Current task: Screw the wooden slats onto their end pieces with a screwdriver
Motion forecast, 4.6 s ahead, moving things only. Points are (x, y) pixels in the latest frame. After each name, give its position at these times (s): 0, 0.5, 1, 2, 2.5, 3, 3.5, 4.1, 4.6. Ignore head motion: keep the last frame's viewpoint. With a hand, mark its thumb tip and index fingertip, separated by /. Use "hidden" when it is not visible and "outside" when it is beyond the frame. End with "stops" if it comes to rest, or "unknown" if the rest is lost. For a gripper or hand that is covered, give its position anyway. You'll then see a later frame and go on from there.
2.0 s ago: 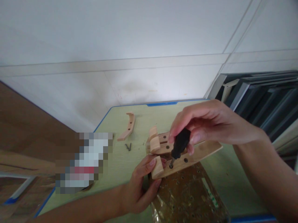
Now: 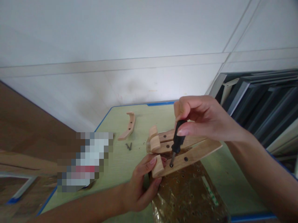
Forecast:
black-handled screwdriver: (178, 140) (173, 140) (170, 143) (173, 142) (173, 141) (166, 140) (168, 139) (175, 143) (173, 144)
right hand: (176, 137)/(192, 128) (166, 137)/(184, 126) (178, 132)/(166, 138) (173, 141)/(180, 129) (169, 133)/(180, 128) (171, 125)/(155, 129) (168, 129)/(163, 128) (170, 137)/(187, 132) (166, 140)/(191, 127)

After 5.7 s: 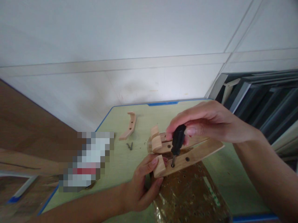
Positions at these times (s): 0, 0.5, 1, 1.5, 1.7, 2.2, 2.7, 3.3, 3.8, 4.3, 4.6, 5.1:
right hand: (184, 132)/(168, 135) (181, 132)/(172, 132) (173, 137)/(182, 133) (169, 135)/(188, 131) (169, 137)/(190, 132) (170, 148)/(196, 127) (186, 134)/(169, 135) (182, 133)/(177, 129) (179, 137)/(192, 134) (173, 147)/(190, 131) (177, 144)/(162, 138) (183, 131)/(163, 134)

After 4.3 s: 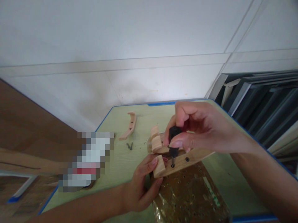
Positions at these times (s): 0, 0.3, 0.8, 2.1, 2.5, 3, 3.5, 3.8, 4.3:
black-handled screwdriver: (174, 143) (173, 144) (176, 142) (177, 142) (180, 141) (181, 140) (183, 141) (176, 141) (176, 145)
right hand: (172, 148)/(189, 132) (176, 145)/(162, 139) (182, 132)/(162, 135) (176, 132)/(182, 133) (174, 129)/(191, 129) (171, 128)/(197, 126) (174, 138)/(200, 124) (179, 139)/(173, 131) (182, 138)/(165, 139)

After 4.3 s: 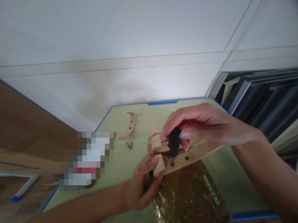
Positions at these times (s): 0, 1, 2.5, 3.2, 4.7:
right hand: (181, 136)/(164, 138) (173, 132)/(191, 131) (179, 143)/(170, 138) (169, 150)/(180, 137) (176, 154)/(182, 140)

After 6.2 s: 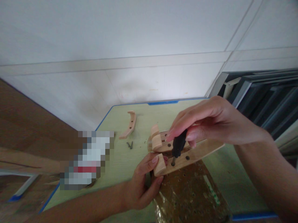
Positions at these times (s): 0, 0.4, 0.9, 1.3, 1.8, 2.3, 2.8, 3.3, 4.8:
right hand: (186, 141)/(170, 140) (183, 146)/(175, 136) (182, 150)/(190, 137) (177, 147)/(191, 133) (186, 139)/(165, 140) (181, 139)/(178, 135) (177, 140)/(193, 131) (171, 135)/(199, 127) (180, 148)/(180, 139)

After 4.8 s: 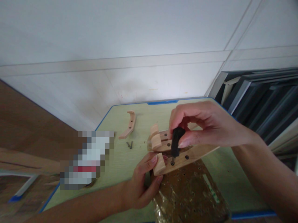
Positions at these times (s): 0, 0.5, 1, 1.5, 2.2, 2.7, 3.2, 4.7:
black-handled screwdriver: (176, 143) (177, 139) (176, 142) (179, 143) (180, 142) (183, 144) (183, 143) (181, 149)
right hand: (178, 147)/(178, 138) (169, 137)/(189, 132) (180, 149)/(168, 136) (184, 138)/(168, 139) (183, 146)/(176, 137) (187, 158)/(191, 140) (180, 159)/(199, 138) (195, 142)/(175, 144)

